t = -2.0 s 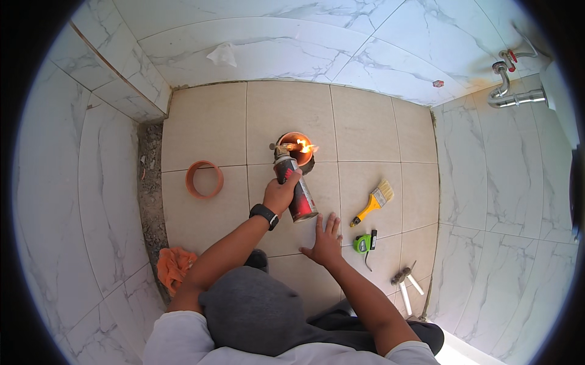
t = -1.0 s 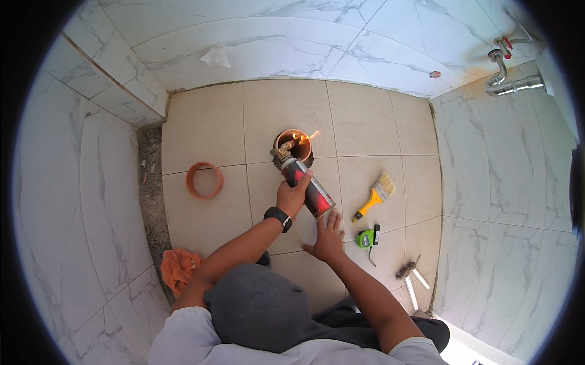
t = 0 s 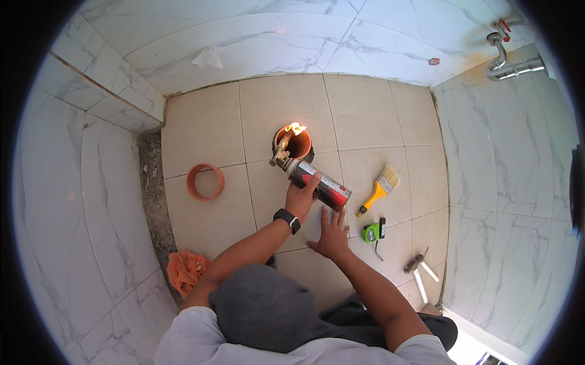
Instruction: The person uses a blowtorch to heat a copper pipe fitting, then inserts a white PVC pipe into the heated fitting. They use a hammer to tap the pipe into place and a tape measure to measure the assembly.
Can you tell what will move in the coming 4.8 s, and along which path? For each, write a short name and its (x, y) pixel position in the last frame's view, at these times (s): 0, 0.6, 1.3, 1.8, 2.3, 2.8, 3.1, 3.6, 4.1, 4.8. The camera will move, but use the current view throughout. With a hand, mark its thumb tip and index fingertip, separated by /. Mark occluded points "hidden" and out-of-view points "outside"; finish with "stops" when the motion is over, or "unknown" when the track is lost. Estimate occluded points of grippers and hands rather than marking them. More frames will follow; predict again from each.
red and black canister blowtorch: (313, 181) (322, 176) (322, 169) (324, 175) (319, 183) (309, 184) (286, 179) (269, 170) (258, 160) (254, 156)
left hand: (317, 174)/(312, 173) (325, 168)/(321, 170) (322, 158)/(320, 163) (324, 165)/(322, 167) (319, 171)/(319, 175) (312, 169)/(310, 177) (292, 166)/(287, 175) (281, 157)/(274, 167) (273, 144)/(264, 159) (271, 141)/(261, 155)

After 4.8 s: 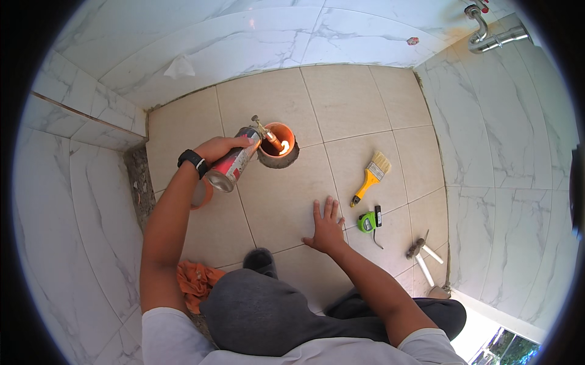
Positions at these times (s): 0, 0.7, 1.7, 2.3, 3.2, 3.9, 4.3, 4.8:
red and black canister blowtorch: (237, 157) (233, 159) (315, 175) (332, 162) (323, 158) (320, 166) (314, 165) (298, 168)
left hand: (251, 140)/(244, 155) (248, 145)/(238, 159) (311, 197)/(299, 181) (293, 269)/(287, 256) (290, 266)/(286, 255) stops

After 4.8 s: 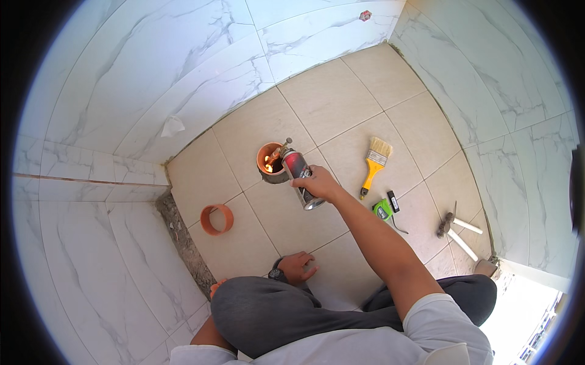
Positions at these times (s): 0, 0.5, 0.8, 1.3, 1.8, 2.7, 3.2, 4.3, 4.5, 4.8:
red and black canister blowtorch: (301, 176) (301, 178) (301, 181) (291, 184) (284, 190) (288, 193) (285, 191) (312, 161) stops
right hand: (292, 184)/(304, 177) (292, 184)/(299, 179) (294, 184)/(299, 182) (282, 193)/(300, 181) (274, 201)/(294, 187) (277, 202)/(297, 191) (273, 199)/(296, 188) (328, 168)/(308, 150) stops

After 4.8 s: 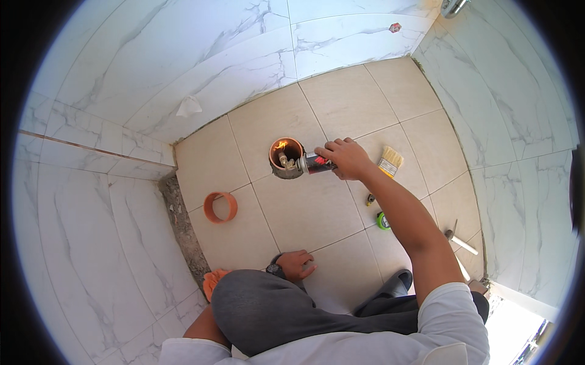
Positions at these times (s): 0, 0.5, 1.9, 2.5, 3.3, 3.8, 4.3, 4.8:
red and black canister blowtorch: (321, 162) (319, 166) (304, 184) (302, 182) (310, 180) (322, 164) (342, 143) (326, 128)
right hand: (338, 169)/(318, 152) (334, 170)/(317, 155) (317, 204)/(315, 173) (316, 200)/(313, 170) (325, 190)/(313, 169) (327, 182)/(329, 154) (337, 148)/(343, 139) (322, 137)/(333, 125)

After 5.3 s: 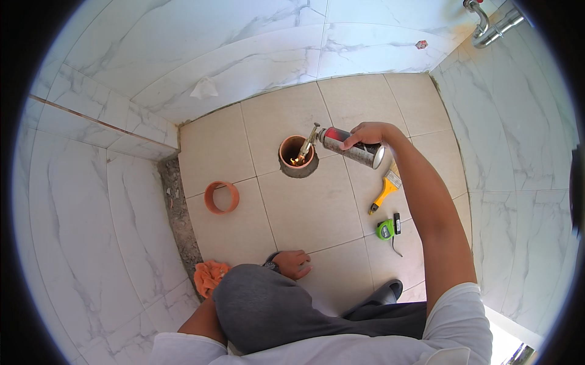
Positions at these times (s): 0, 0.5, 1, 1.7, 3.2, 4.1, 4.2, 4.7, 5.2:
red and black canister blowtorch: (347, 146) (336, 169) (320, 179) (322, 180) (336, 179) (300, 193) (287, 197) (269, 185) (263, 176)
left hand: (309, 268)/(307, 261) (309, 268)/(307, 261) (307, 269)/(306, 261) (307, 269)/(304, 261) (307, 267)/(305, 260) (288, 223)/(294, 220) (270, 203)/(281, 200) (272, 172)/(269, 176) (271, 161)/(268, 171)
right hand: (342, 149)/(350, 147) (329, 168)/(334, 172) (311, 182)/(327, 176) (315, 179)/(326, 180) (326, 183)/(341, 178) (299, 218)/(318, 190) (288, 223)/(306, 194) (279, 232)/(302, 203) (332, 250)/(341, 218)

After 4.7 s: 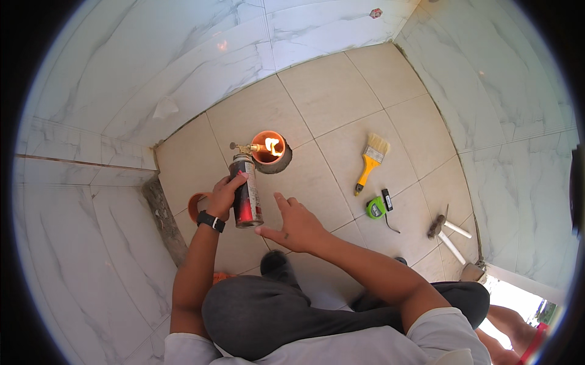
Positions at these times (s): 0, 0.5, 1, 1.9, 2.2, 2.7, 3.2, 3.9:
red and black canister blowtorch: (245, 187) (237, 180) (239, 179) (244, 183) (253, 180) (258, 183) (263, 186) (265, 187)
long flathead screwdriver: hidden hidden hidden (551, 226) (372, 228) (341, 220) (342, 229) (340, 231)
left hand: (245, 174)/(245, 178) (242, 163)/(243, 173) (237, 163)/(243, 172) (240, 165)/(249, 174) (249, 164)/(254, 173) (254, 168)/(260, 173) (258, 173)/(262, 178) (258, 174)/(261, 178)
right hand: (261, 232)/(281, 198) (325, 240)/(327, 206) (347, 231)/(354, 221) (553, 232)/(557, 208) (372, 236)/(373, 229) (339, 229)/(340, 208) (336, 242)/(340, 208) (334, 242)/(339, 208)

